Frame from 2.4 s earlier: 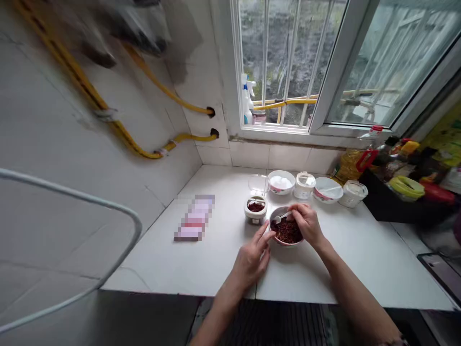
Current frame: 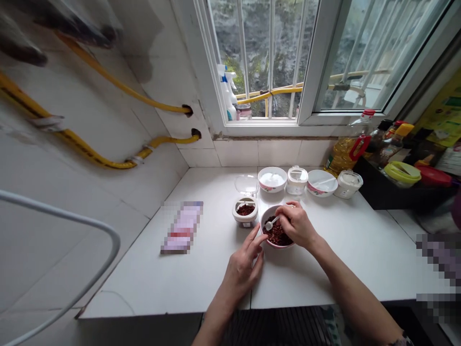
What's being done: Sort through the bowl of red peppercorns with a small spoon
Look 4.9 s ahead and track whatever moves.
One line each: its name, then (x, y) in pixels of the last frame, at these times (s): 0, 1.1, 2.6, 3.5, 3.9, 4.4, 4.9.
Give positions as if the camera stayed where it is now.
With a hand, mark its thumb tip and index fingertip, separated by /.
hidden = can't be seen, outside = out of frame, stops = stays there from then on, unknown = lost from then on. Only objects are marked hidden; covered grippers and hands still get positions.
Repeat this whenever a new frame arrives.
small white plastic spoon: (274, 221) (278, 216) (278, 219) (277, 217) (265, 200) (276, 214) (284, 211)
right hand: (282, 214)/(278, 220) (288, 206)/(284, 210) (287, 209)/(282, 215) (287, 209)/(282, 211) (278, 197)/(272, 197) (288, 205)/(282, 209) (292, 205)/(286, 210)

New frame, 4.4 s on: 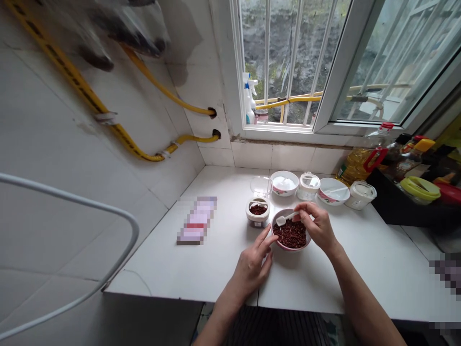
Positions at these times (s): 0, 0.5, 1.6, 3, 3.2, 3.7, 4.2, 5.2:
small white plastic spoon: (287, 217) (295, 214) (289, 224) (270, 207) (285, 209) (286, 220) (286, 221) (275, 207)
right hand: (299, 209)/(294, 212) (303, 210)/(297, 214) (298, 215)/(292, 221) (283, 210)/(274, 211) (297, 205)/(292, 206) (294, 212)/(290, 217) (295, 212)/(291, 218) (288, 207)/(279, 207)

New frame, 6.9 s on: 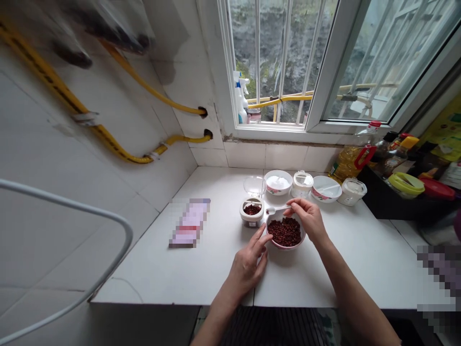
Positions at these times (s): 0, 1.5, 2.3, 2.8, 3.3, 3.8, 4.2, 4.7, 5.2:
small white plastic spoon: (279, 209) (283, 219) (260, 206) (281, 220) (284, 217) (281, 219) stops
right hand: (290, 202)/(286, 205) (293, 211)/(289, 216) (274, 212)/(265, 212) (290, 213)/(285, 218) stops

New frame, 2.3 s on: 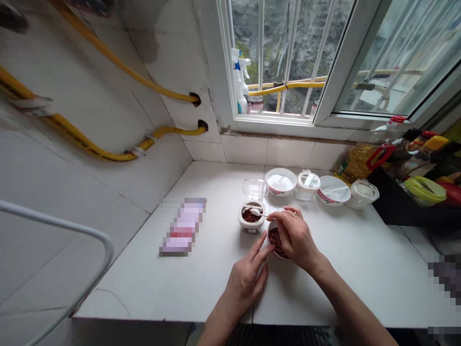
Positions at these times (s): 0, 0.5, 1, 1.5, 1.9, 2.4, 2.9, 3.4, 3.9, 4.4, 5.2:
small white plastic spoon: (261, 214) (284, 229) (288, 225) (285, 228) (282, 229) (285, 228) (285, 229) (280, 217) (269, 212) (298, 225) (287, 231)
right hand: (278, 223)/(268, 222) (295, 221)/(289, 226) (299, 217)/(293, 221) (296, 217)/(293, 221) (293, 220)/(289, 224) (295, 219)/(291, 224) (295, 219)/(291, 224) (295, 210)/(291, 212) (287, 218)/(275, 218) (305, 222)/(297, 228) (297, 221)/(291, 228)

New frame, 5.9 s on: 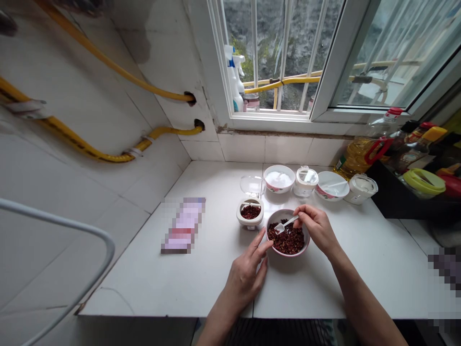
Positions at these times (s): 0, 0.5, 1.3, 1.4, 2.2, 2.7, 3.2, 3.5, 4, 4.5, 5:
small white plastic spoon: (287, 223) (267, 205) (281, 225) (284, 222) (280, 225) (283, 222) (277, 212) (260, 211) (290, 223) (288, 226) (287, 221)
right hand: (298, 212)/(294, 217) (284, 208)/(276, 206) (292, 214)/(286, 220) (294, 212)/(289, 217) (289, 216)/(286, 222) (294, 212)/(290, 215) (290, 204)/(288, 206) (274, 216)/(265, 217) (301, 213)/(297, 218) (298, 214)/(295, 219) (298, 209)/(296, 212)

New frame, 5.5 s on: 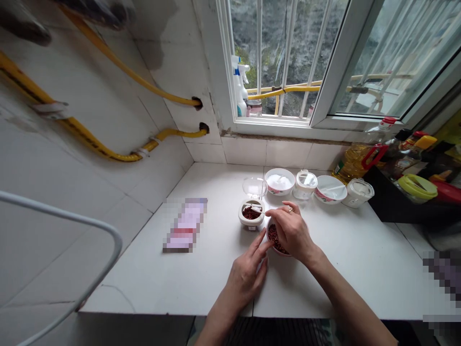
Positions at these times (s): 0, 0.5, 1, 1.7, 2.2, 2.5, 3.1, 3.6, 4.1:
small white plastic spoon: (261, 210) (287, 222) (284, 223) (285, 225) (275, 206) (263, 210) (281, 226) (283, 224) (282, 217)
right hand: (275, 218)/(264, 218) (297, 215)/(291, 220) (296, 214)/(291, 217) (296, 214)/(292, 217) (291, 204)/(285, 204) (279, 217)/(267, 217) (291, 217)/(286, 221) (293, 215)/(289, 218) (293, 209)/(291, 212)

